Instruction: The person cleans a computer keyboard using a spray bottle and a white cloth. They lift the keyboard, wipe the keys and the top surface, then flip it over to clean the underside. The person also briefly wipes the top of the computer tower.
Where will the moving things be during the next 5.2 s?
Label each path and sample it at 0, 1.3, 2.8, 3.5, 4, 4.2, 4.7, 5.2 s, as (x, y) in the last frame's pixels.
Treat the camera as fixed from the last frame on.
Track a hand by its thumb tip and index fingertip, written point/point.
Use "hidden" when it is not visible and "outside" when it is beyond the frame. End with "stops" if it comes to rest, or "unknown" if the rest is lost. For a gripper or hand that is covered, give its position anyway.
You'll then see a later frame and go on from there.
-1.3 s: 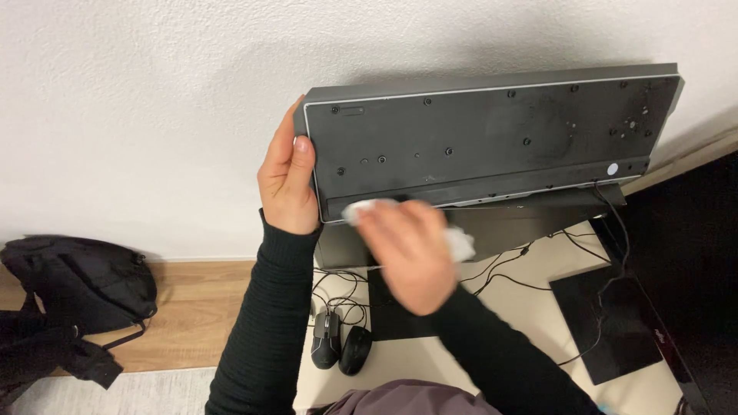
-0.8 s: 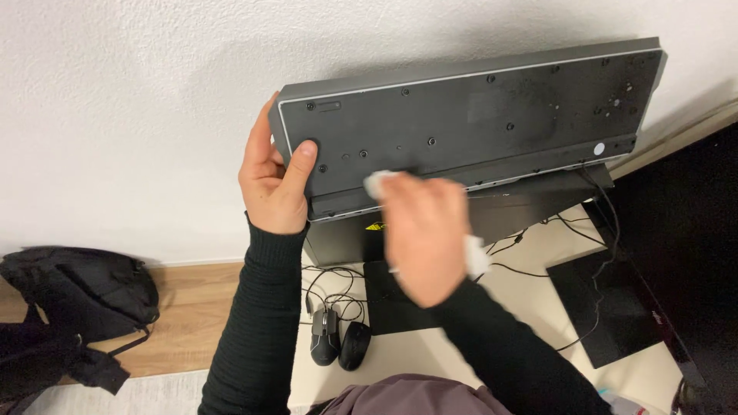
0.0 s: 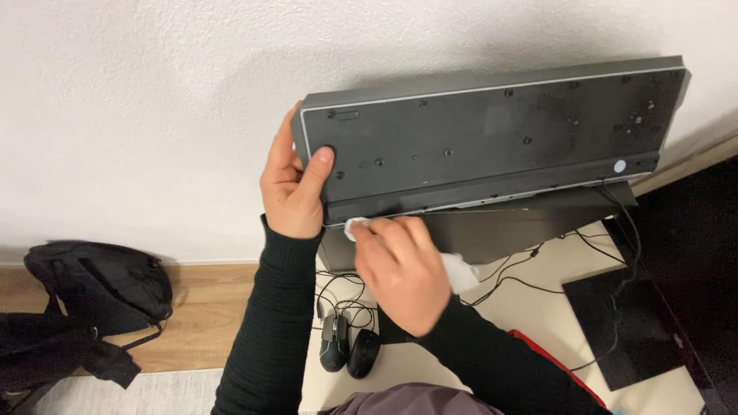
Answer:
dark grey keyboard: (484, 142) (466, 152) (453, 158) (455, 162) (456, 171) (469, 154) (446, 162) (437, 159)
white cloth: (355, 227) (508, 183) (576, 142) (503, 136) (541, 118) (451, 120) (709, 116) (684, 147)
left hand: (320, 146)/(292, 106) (318, 154)/(295, 109) (304, 162)/(276, 116) (302, 170)/(275, 122) (297, 170)/(267, 127) (299, 170)/(269, 124) (292, 169)/(263, 121) (290, 167)/(263, 119)
right hand: (366, 239)/(357, 228) (527, 201)/(527, 185) (581, 165)/(587, 143) (513, 150)/(519, 135) (556, 142)/(551, 121) (462, 151)/(459, 128) (729, 138)/(720, 108) (686, 173)/(693, 144)

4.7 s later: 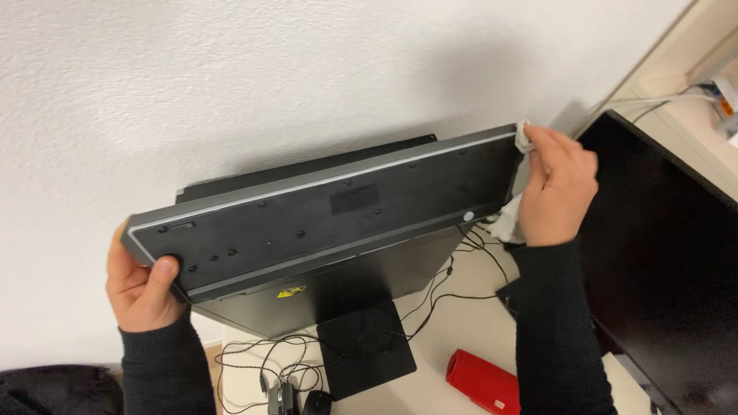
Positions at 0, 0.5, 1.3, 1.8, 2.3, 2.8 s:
white cloth: (522, 138) (517, 165) (463, 161) (476, 161) (463, 192) (496, 173)
right hand: (542, 153)/(527, 131) (526, 185)/(522, 161) (488, 175)/(467, 159) (500, 177)/(484, 158) (462, 213)/(462, 196) (513, 201)/(494, 177)

